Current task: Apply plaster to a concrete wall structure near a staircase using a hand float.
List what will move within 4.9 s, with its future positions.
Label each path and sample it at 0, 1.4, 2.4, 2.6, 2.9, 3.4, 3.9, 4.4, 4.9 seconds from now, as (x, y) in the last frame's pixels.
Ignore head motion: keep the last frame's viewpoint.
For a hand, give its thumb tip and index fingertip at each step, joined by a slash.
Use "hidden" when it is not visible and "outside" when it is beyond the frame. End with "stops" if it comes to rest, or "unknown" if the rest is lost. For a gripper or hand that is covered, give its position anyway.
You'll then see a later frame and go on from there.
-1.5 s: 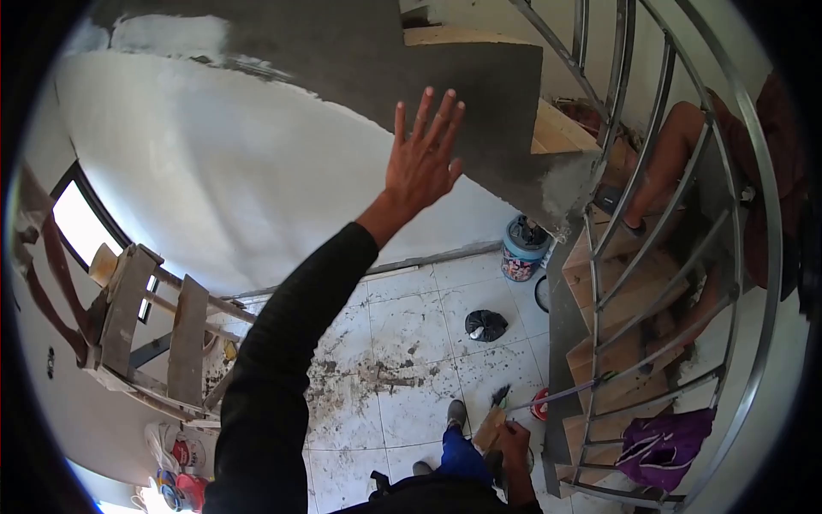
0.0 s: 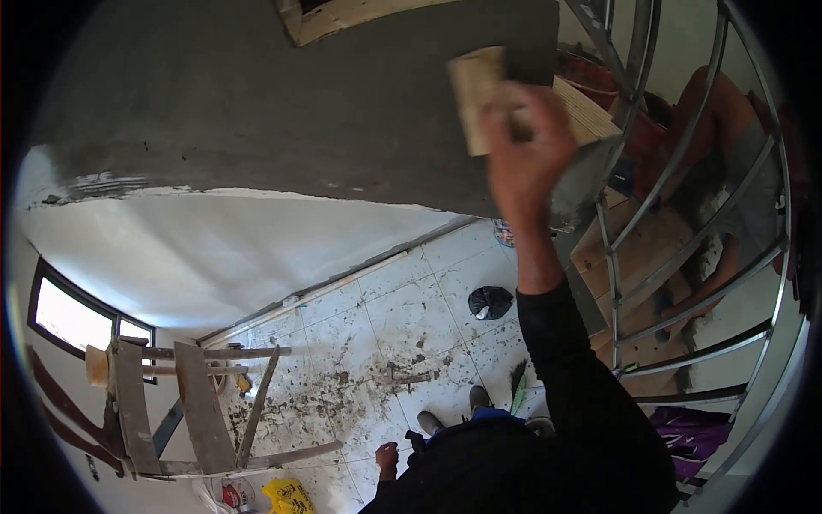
folded brown paper smoothing pad: (480, 99) (541, 127) (376, 171) (485, 120) (464, 165) (442, 176) (465, 206) (434, 210) (415, 203)
left hand: (399, 442)/(395, 442) (407, 430)/(406, 429) (407, 446)/(408, 446) (398, 437)/(399, 435) (397, 441)/(399, 441) (397, 446)/(398, 446) (377, 449)/(378, 448) (378, 450)/(379, 447) (379, 456)/(381, 455)
right hand: (484, 111)/(500, 96) (545, 129)/(559, 124) (415, 168)/(413, 157) (475, 129)/(490, 115) (456, 175)/(460, 161) (441, 166)/(463, 160) (472, 197)/(486, 195) (439, 202)/(452, 200) (414, 197)/(433, 191)

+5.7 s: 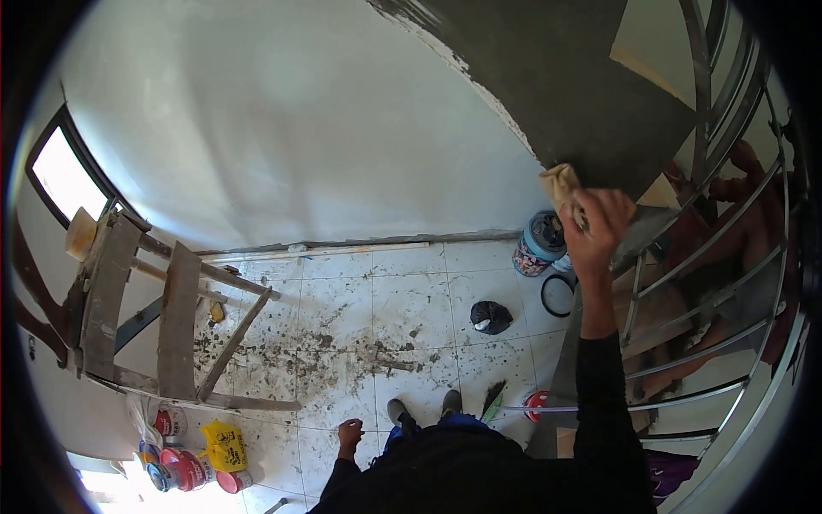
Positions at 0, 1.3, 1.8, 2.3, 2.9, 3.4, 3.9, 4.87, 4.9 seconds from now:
folded brown paper smoothing pad: (564, 193) (529, 155) (515, 136) (530, 137) (582, 207) (596, 219) (600, 232) (567, 172) (578, 176)
left hand: (361, 419)/(363, 421) (363, 419)/(365, 418) (367, 422)/(368, 421) (355, 414)/(356, 412) (359, 424)/(361, 423) (359, 426)/(360, 425) (359, 438)/(357, 437) (390, 427)/(392, 427) (391, 427)/(393, 428)
right hand: (570, 200)/(576, 190) (534, 165)/(539, 150) (527, 146)/(525, 131) (546, 148)/(545, 131) (593, 212)/(595, 201) (599, 215)/(607, 212) (605, 230)/(612, 229) (588, 178)/(597, 169) (584, 187)/(593, 177)

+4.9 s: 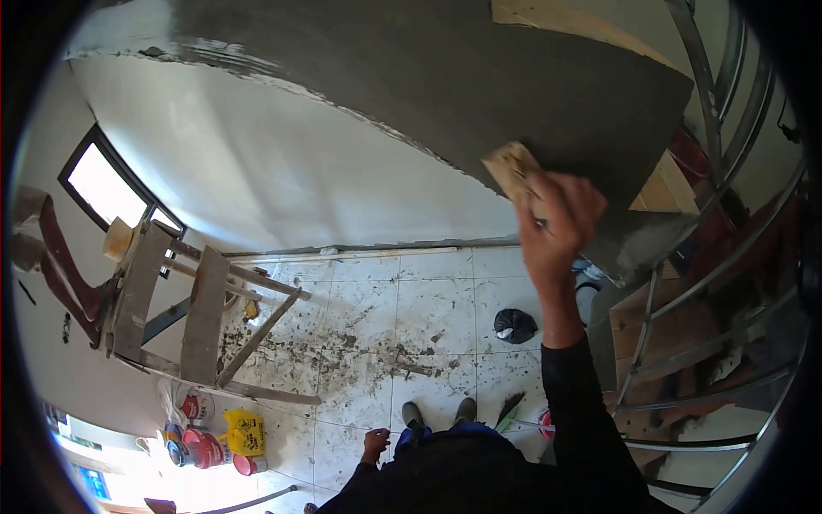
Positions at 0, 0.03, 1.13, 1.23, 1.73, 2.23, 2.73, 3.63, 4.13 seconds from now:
folded brown paper smoothing pad: (516, 177) (533, 182) (611, 140) (642, 159) (636, 109) (653, 172) (653, 155) (667, 144) (649, 152)
right hand: (549, 183)/(555, 170) (545, 194)/(549, 182) (623, 147)/(633, 138) (649, 164)/(659, 158) (649, 134)/(660, 120) (658, 182)/(667, 170) (661, 155)/(670, 153) (675, 139)/(684, 144) (660, 146)/(667, 155)

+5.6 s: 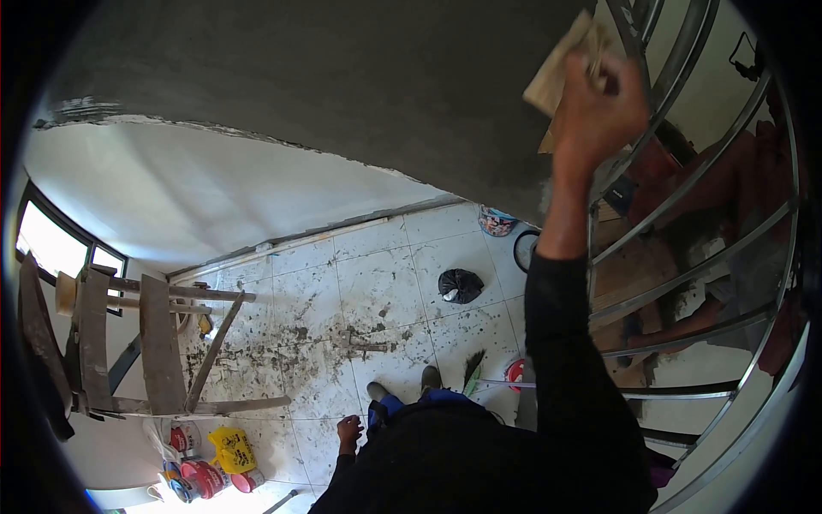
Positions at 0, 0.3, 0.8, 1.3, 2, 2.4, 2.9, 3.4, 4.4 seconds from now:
folded brown paper smoothing pad: (563, 64) (558, 98) (553, 87) (563, 85) (558, 34) (513, 29) (456, 147) (468, 108) (441, 142)
left hand: (357, 414)/(359, 415) (358, 414)/(361, 414) (356, 415)/(360, 415) (359, 409)/(363, 410) (361, 411)/(363, 412) (365, 408)/(367, 407) (360, 410)/(363, 411) (352, 410)/(354, 411) (323, 376)/(325, 377)
right hand: (572, 61)/(588, 65) (568, 85)/(583, 89) (564, 76)/(578, 85) (560, 81)/(578, 81) (558, 56)/(570, 32) (524, 51)/(529, 26) (450, 160)/(456, 140) (458, 121)/(473, 98) (453, 150)/(459, 133)

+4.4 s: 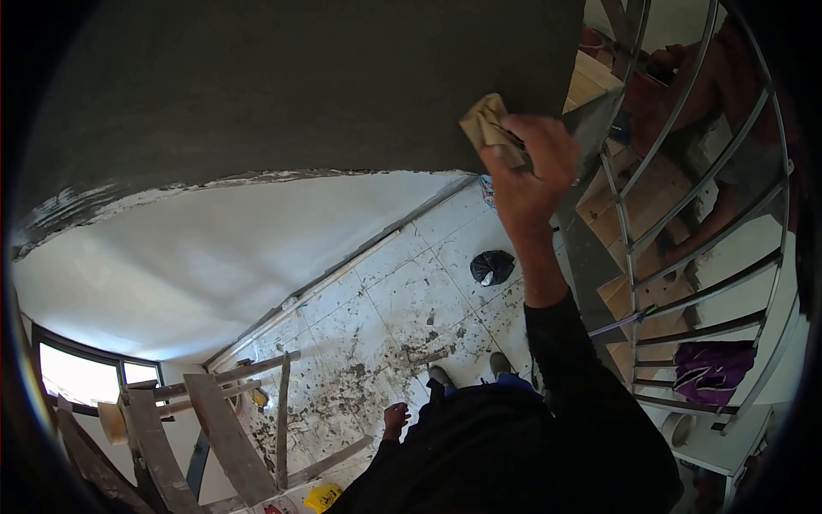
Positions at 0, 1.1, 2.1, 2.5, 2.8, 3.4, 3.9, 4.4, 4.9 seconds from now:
folded brown paper smoothing pad: (493, 130) (500, 101) (505, 76) (483, 121) (477, 112) (490, 131) (498, 130) (473, 132) (490, 130)
left hand: (405, 403)/(408, 402) (407, 394)/(409, 394) (432, 404)/(433, 403) (449, 415)/(452, 415) (438, 414)/(439, 415) (440, 413)/(438, 414) (475, 402)/(477, 402) (474, 385)/(469, 383) (478, 360)/(474, 359)
right hand: (503, 134)/(510, 116) (496, 96)/(518, 90) (508, 100)/(522, 73) (502, 137)/(502, 115) (478, 126)/(494, 99) (486, 152)/(500, 127) (507, 145)/(509, 122) (476, 156)/(481, 127) (492, 151)/(498, 126)

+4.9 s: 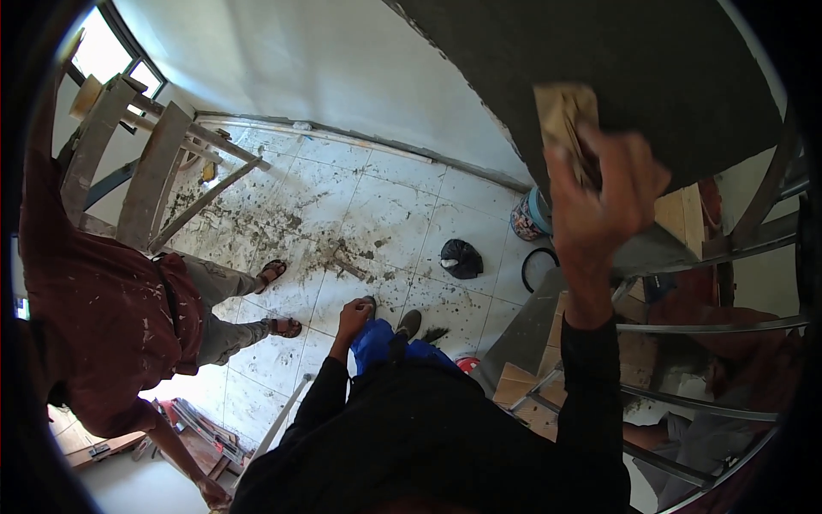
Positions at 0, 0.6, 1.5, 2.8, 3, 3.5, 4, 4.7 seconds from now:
folded brown paper smoothing pad: (568, 128) (557, 247) (562, 187) (538, 239) (530, 248) (564, 96) (520, 84) (528, 90)
left hand: (370, 305)/(370, 301) (459, 240)/(452, 184) (410, 288)/(396, 252) (482, 319)/(496, 290) (522, 267)/(519, 235) (544, 122)/(534, 90) (504, 111)/(481, 113) (520, 108)/(500, 124)
right hand: (550, 149)/(578, 130) (557, 254)/(571, 249) (546, 195)/(571, 188) (555, 247)/(572, 241) (550, 272)/(555, 253) (497, 288)/(490, 290) (478, 372)/(478, 380) unknown

